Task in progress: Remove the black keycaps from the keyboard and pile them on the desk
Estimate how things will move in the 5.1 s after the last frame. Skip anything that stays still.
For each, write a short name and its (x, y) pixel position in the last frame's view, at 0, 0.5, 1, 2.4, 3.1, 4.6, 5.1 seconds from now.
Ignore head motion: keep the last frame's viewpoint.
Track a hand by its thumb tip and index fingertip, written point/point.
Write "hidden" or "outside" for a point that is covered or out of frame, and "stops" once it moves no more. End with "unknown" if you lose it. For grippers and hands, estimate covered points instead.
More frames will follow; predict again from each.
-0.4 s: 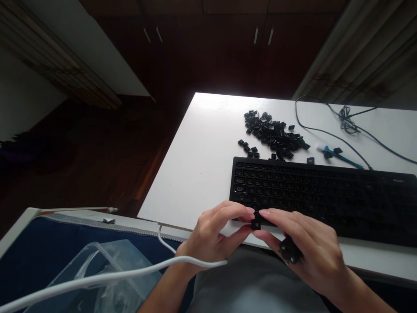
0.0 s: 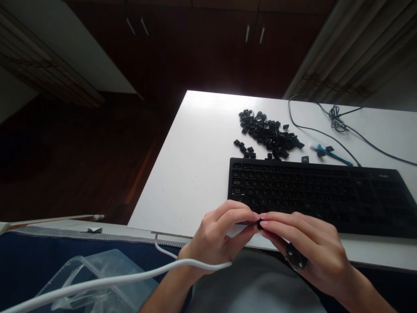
black keycap: (259, 224) (249, 209) (254, 210) stops
dark hand tool with metal tips: (296, 256) (277, 236) (280, 236) (365, 243) (354, 232) (335, 242) (337, 242)
left hand: (253, 233)/(257, 217) (240, 224)/(244, 213) (240, 222)/(244, 213) (240, 216)/(244, 203) (240, 213)/(244, 201) (256, 116)/(256, 110) (260, 112)/(252, 113)
right hand: (277, 236)/(266, 226) (266, 219)/(255, 212) (268, 220)/(257, 212) (364, 223)/(368, 269) (363, 210)/(375, 263) (319, 219)/(332, 238) (322, 217)/(336, 239)

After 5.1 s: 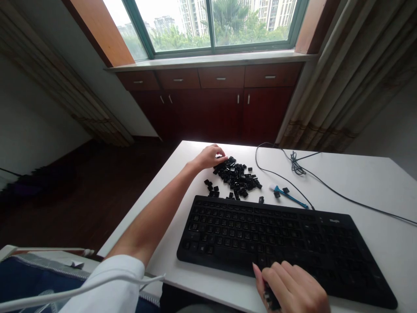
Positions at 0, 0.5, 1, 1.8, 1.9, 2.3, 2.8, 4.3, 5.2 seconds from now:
black keycap: hidden (223, 155) hidden hidden hidden hidden hidden (193, 222) (192, 217)
dark hand tool with metal tips: (271, 297) (270, 299) (273, 302) (242, 267) (223, 236) (208, 218) (211, 227) stops
left hand: (229, 158)/(226, 158) (227, 156)/(225, 153) (192, 196)/(190, 189) (188, 209)/(193, 205) (190, 208)/(194, 206) (192, 208)/(196, 207) (187, 212)/(193, 208) (186, 227)/(195, 221) (185, 222)/(193, 215)
right hand: (261, 265)/(272, 294) (261, 266)/(273, 295) (260, 271)/(273, 297) (226, 258)/(228, 253) (213, 237)/(211, 225) (201, 218)/(196, 210) (205, 225)/(200, 224) (200, 228)/(198, 225) (204, 226)/(199, 224)

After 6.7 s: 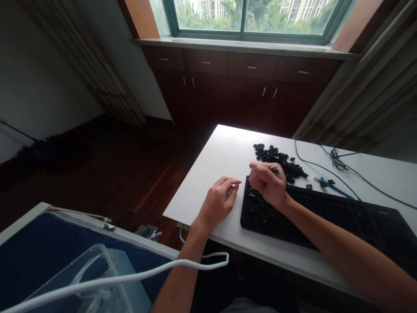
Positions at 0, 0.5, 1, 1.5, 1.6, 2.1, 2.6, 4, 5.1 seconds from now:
dark hand tool with metal tips: (275, 172) (276, 198) (275, 199) (273, 203) (271, 205) (288, 179) (302, 170) (340, 195) (323, 177)
left hand: (238, 187)/(245, 182) (249, 196)/(253, 189) (247, 193)/(253, 186) (247, 193)/(252, 188) (247, 194)/(253, 188) (240, 185)/(246, 183) (239, 185)/(244, 182) (254, 197)/(263, 189) (282, 158)/(280, 159)
right hand: (259, 159)/(273, 184) (262, 198)/(256, 191) (262, 197)/(254, 191) (262, 200)/(254, 196) (262, 201)/(254, 198) (266, 168)/(282, 194) (269, 162)/(288, 189) (326, 190)/(322, 190) (312, 174)/(312, 177)

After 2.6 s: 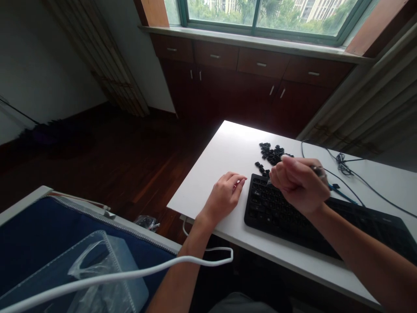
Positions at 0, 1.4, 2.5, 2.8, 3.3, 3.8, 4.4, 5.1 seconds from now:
black keycap: hidden hidden (312, 175) (322, 169) (341, 171) (334, 196) (321, 193) (322, 198)
dark hand tool with metal tips: (315, 171) (344, 200) (327, 181) (341, 186) (367, 190) (370, 214) (351, 211) (354, 217)
left hand: (244, 183)/(249, 181) (258, 196)/(268, 188) (288, 159)/(285, 160) (324, 172)/(323, 168) (342, 173)/(346, 169) (331, 199)/(330, 193) (318, 191)/(318, 191) (319, 191)/(318, 196)
right hand: (282, 161)/(298, 190) (330, 194)/(326, 194) (316, 177)/(316, 180) (330, 178)/(327, 176) (339, 182)/(350, 173) (337, 203)/(342, 192) (324, 203)/(330, 190) (324, 208)/(333, 195)

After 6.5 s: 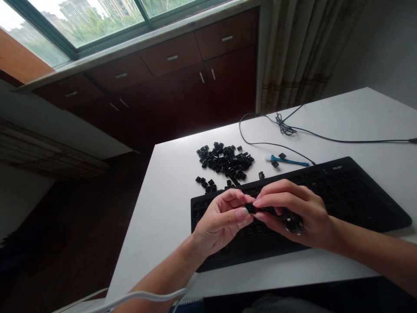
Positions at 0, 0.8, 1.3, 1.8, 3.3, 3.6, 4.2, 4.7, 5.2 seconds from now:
black keycap: (251, 208) (236, 249) (241, 265) (242, 270) (245, 266) (245, 263) (242, 261) (238, 256) (242, 265)
dark hand tool with metal tips: (293, 223) (269, 249) (271, 275) (273, 279) (274, 278) (269, 279) (267, 273) (270, 275) (276, 280)
left hand: (246, 212)/(242, 199) (231, 259)/(228, 251) (236, 275)/(237, 274) (241, 279)/(238, 264) (239, 273)/(244, 263) (243, 272)/(243, 259) (238, 266)/(241, 257) (232, 263)/(238, 257) (236, 272)/(237, 259)
right hand: (263, 215)/(259, 207) (250, 250)/(248, 239) (251, 272)/(252, 259) (252, 276)/(251, 262) (251, 278)/(259, 263) (247, 281)/(266, 266) (246, 275)/(245, 255) (250, 266)/(242, 255) (251, 277)/(244, 262)

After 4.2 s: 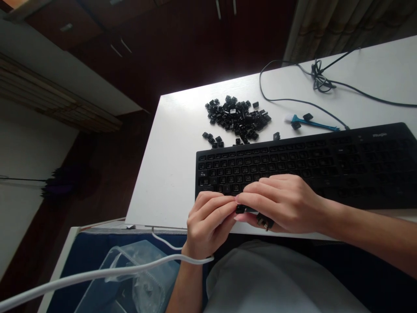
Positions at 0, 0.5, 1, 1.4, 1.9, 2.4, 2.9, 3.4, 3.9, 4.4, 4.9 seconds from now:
black keycap: (240, 209) (238, 204) (241, 211) (240, 216) (238, 220) (238, 226) (238, 227) (237, 228) (234, 231) stops
dark hand tool with metal tips: (265, 221) (269, 222) (275, 227) (278, 233) (276, 233) (279, 242) (279, 243) (280, 246) (281, 249) stops
left hand: (236, 213)/(240, 206) (231, 210)/(237, 205) (233, 216)/(237, 205) (240, 227)/(238, 210) (237, 227)/(237, 215) (239, 233)/(237, 218) (238, 234)/(238, 221) (238, 235)/(238, 221) (235, 239)/(235, 223) (236, 241)/(236, 227) (236, 242)/(235, 226)
right hand: (243, 219)/(244, 204) (249, 213)/(242, 202) (248, 221)/(244, 208) (248, 228)/(247, 217) (251, 225)/(245, 215) (260, 228)/(246, 222) (262, 230)/(246, 223) (262, 231)/(247, 224) (252, 236)/(245, 227) (254, 239)/(252, 230) (252, 240)/(255, 231)

